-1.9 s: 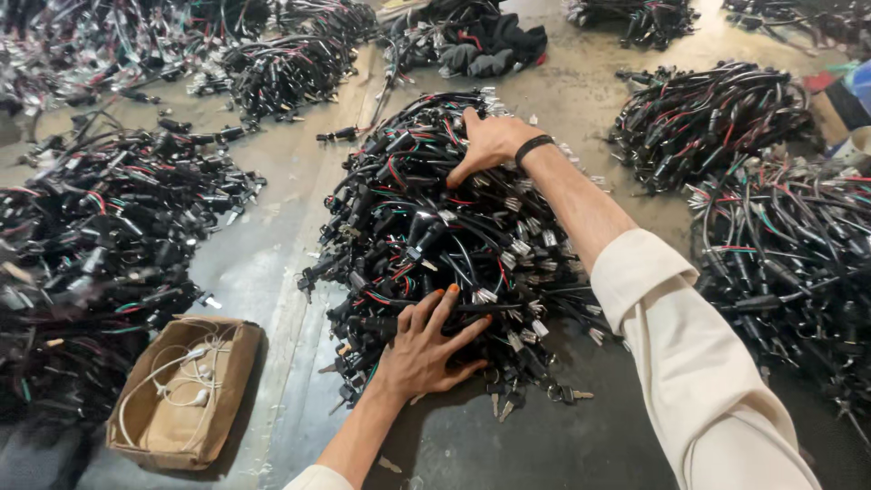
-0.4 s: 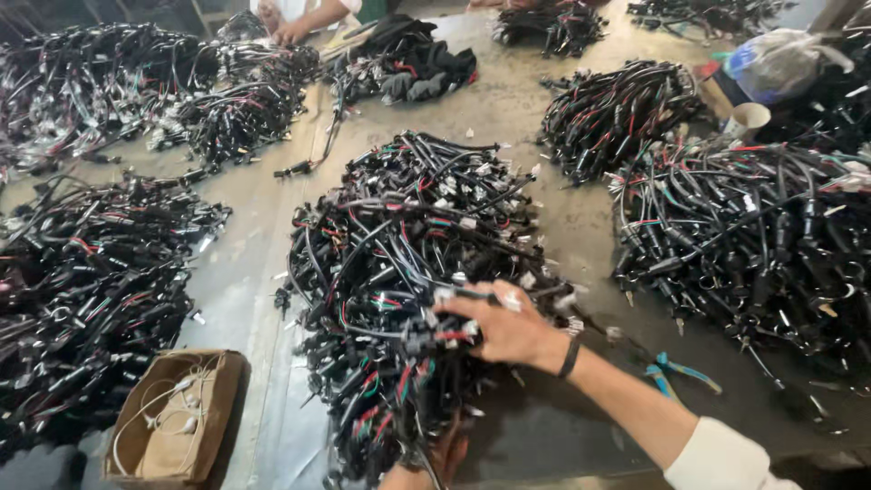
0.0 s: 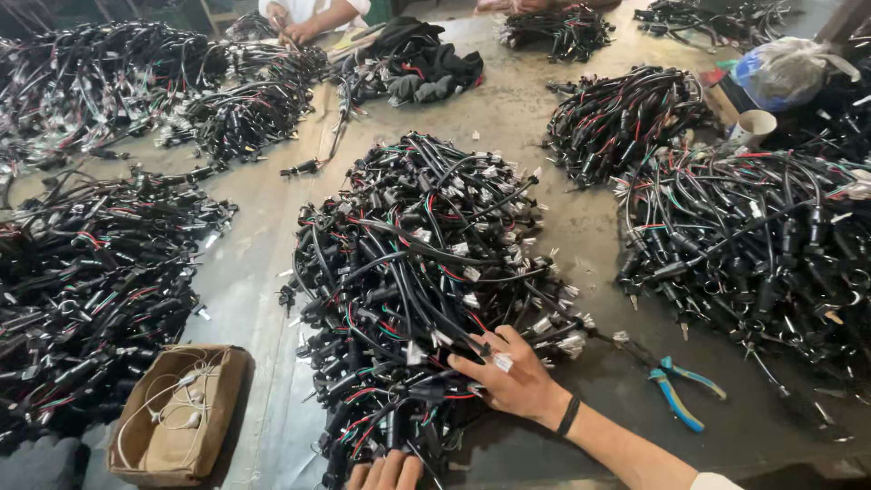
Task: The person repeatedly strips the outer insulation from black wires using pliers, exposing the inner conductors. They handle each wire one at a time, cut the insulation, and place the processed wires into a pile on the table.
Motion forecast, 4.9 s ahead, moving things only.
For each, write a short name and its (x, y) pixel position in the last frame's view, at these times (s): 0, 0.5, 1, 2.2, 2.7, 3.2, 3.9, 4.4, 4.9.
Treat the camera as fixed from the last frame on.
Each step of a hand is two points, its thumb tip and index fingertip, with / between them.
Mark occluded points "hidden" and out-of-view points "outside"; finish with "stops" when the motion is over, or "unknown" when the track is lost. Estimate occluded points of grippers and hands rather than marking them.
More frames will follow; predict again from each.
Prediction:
pile of black wired key switches: (425, 293) (419, 263) (417, 254) (431, 190) (408, 231) (414, 237) (427, 253) (449, 215) (445, 283)
left hand: (415, 436)/(401, 413) (439, 379)/(456, 352) (440, 368)/(446, 337) unknown
right hand: (478, 384)/(451, 357) (482, 329)/(463, 312) (498, 231)/(496, 238) (413, 159)/(435, 137) (416, 163)/(440, 159) (420, 159)/(448, 151) (430, 131)/(452, 113) (424, 255)/(437, 221) (460, 368)/(454, 337)

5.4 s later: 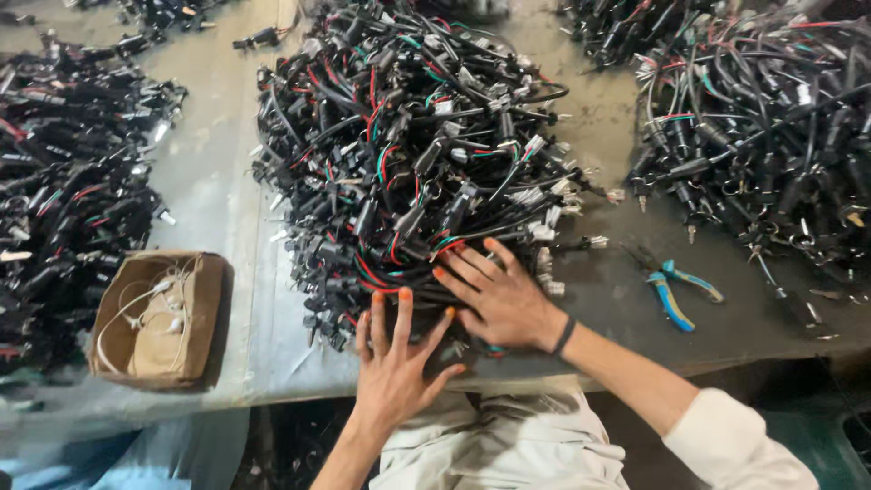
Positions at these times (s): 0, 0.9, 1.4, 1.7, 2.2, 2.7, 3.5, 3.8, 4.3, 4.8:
pile of black wired key switches: (415, 170) (407, 129) (422, 142) (432, 277) stops
black cable with key switch: hidden hidden hidden hidden (522, 387) (535, 417) (456, 412) (467, 428) (463, 429) (593, 450)
left hand: (457, 361)/(447, 312) (448, 276)/(455, 239) (380, 218)/(374, 191) (379, 224)/(377, 208) (535, 468)/(529, 446) (475, 445)/(490, 421) (479, 418)/(489, 405) (468, 438)/(481, 419) (398, 415)/(417, 380) (514, 472)/(496, 435)
right hand: (460, 318)/(437, 274) (492, 257)/(472, 221) (536, 340)/(546, 324) (540, 347)/(547, 333) (544, 432)/(538, 421) (597, 425)/(594, 410) outside outside outside (533, 486)/(531, 450)

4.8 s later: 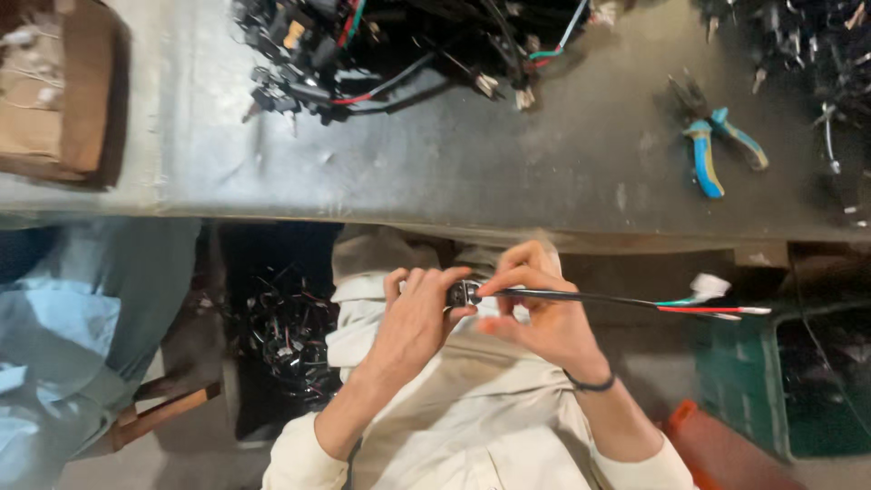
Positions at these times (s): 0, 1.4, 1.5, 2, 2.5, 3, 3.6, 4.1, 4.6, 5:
blue and yellow pliers: (708, 131) (708, 131) (708, 131) (708, 131) (708, 131) (713, 136) (502, 302) stops
black cable with key switch: (565, 295) (567, 390) (565, 362) (588, 291) (580, 277) (569, 203) (540, 236) (512, 235) (512, 223) (522, 221)
left hand: (471, 313)/(459, 273) (470, 363)/(461, 336) (472, 360)/(462, 333) (494, 323)/(491, 288) (501, 323)/(505, 282) (494, 297)/(485, 264) (472, 296)/(464, 278) (473, 302)/(459, 279) (471, 297)/(457, 272) (471, 299)/(457, 272)
right hand: (491, 323)/(496, 288) (494, 371)/(486, 355) (494, 366)/(486, 350) (509, 336)/(501, 313) (519, 309)/(513, 300) (695, 179)/(728, 179) (516, 334)/(514, 307) (503, 316)/(502, 287) (497, 317)/(505, 299) (496, 315)/(504, 299)

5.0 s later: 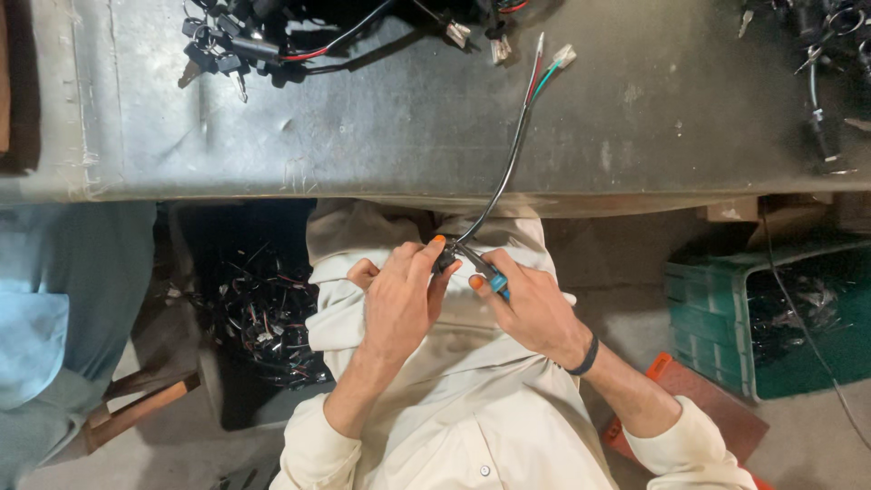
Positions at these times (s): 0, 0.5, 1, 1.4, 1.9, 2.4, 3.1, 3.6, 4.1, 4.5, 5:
blue and yellow pliers: (490, 274) (487, 277) (505, 283) (490, 288) (601, 164) (731, 18) stops
black cable with key switch: (502, 184) (501, 181) (542, 261) (489, 216) outside hidden hidden hidden hidden hidden hidden
black cable with key switch: hidden hidden hidden hidden hidden hidden (426, 192) (413, 204) (524, 224) (559, 229) (561, 309)
left hand: (452, 269)/(437, 241) (451, 267)/(438, 241) (469, 321)/(458, 289) (454, 293)/(436, 273) (770, 76)/outside (311, 54)/(289, 24) (375, 219)/(382, 187) (454, 262)/(473, 247) (421, 210)/(405, 166) (459, 283)/(466, 271) (458, 291)/(451, 261)
right hand: (479, 283)/(486, 266) (476, 285)/(483, 264) (494, 283)/(490, 261) (479, 298)/(479, 271) (650, 137)/(698, 106) (660, 111)/(707, 78) (552, 229)/(534, 203) (478, 277)/(499, 283) (572, 253)/(597, 239) (497, 248)/(491, 243) (498, 305)/(488, 296)

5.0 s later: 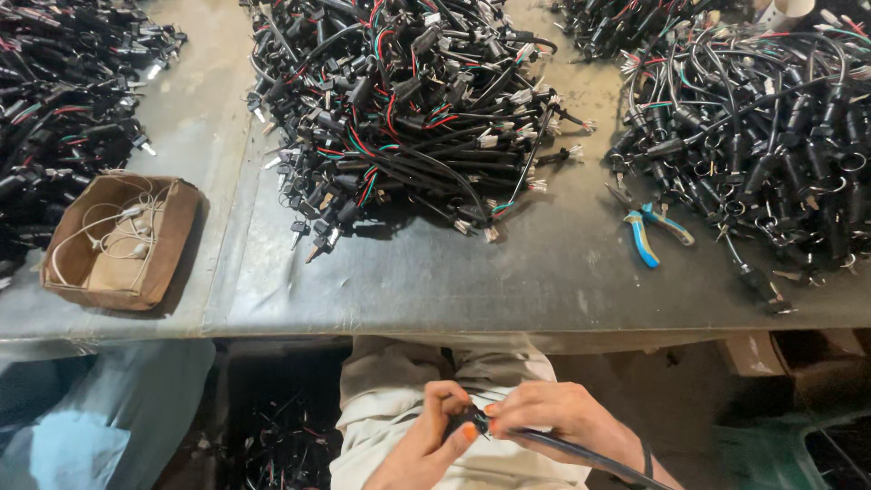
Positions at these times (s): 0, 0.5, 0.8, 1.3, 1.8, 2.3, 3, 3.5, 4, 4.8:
blue and yellow pliers: (641, 219) (641, 219) (641, 219) (641, 219) (646, 226) (487, 428) (484, 402) (505, 421) (492, 419) (489, 425)
black cable with key switch: (565, 446) (539, 460) (582, 377) (592, 403) (534, 325) (495, 335) (501, 344) (521, 364) (488, 340) (489, 344)
left hand: (472, 431)/(465, 402) (469, 434)/(462, 409) (487, 411)/(482, 390) (494, 439)/(496, 397) (457, 414)/(441, 374) (437, 397)/(430, 379) (444, 417)/(439, 396) (468, 444)/(461, 419) (457, 415)/(439, 395) (453, 420)/(436, 400)
right hand: (505, 440)/(495, 428) (502, 446)/(486, 429) (501, 418)/(487, 403) (508, 426)/(503, 416) (630, 250)/(648, 252) (504, 475)/(492, 418) (515, 427)/(500, 410) (494, 415)/(498, 405) (491, 434)/(488, 408) (493, 440)/(482, 411)

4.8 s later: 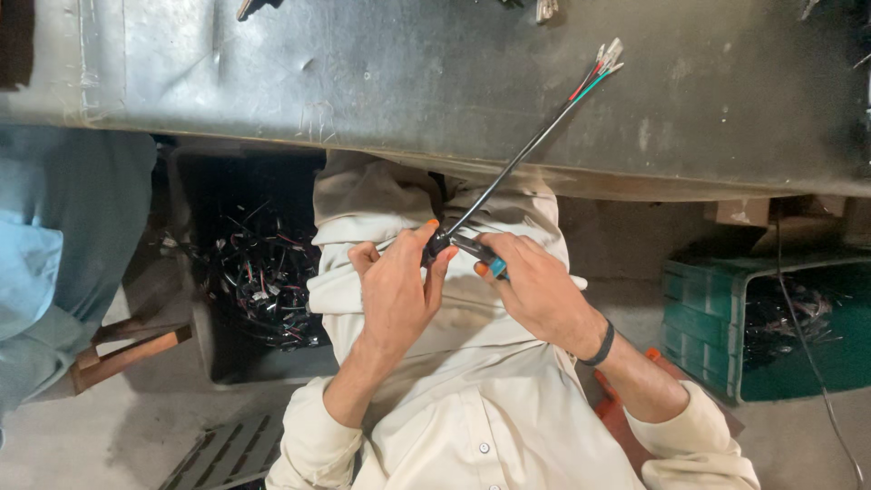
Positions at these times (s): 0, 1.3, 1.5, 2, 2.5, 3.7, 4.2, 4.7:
blue and yellow pliers: (493, 260) (509, 270) (510, 264) (812, 22) stops
black cable with key switch: (509, 167) (540, 192) (522, 152) hidden hidden hidden hidden hidden
black cable with key switch: hidden hidden hidden hidden hidden (430, 179) (521, 235) (558, 231)
left hand: (451, 251)/(433, 228) (468, 280)/(451, 252) (472, 252)/(452, 226) outside unknown
right hand: (492, 273)/(484, 243) (496, 277)/(503, 257) (507, 272)/(516, 249) (678, 108)/(726, 74) (685, 116)/(728, 94) (493, 285)/(511, 294) (630, 332)/(681, 316) (504, 247)/(493, 241)

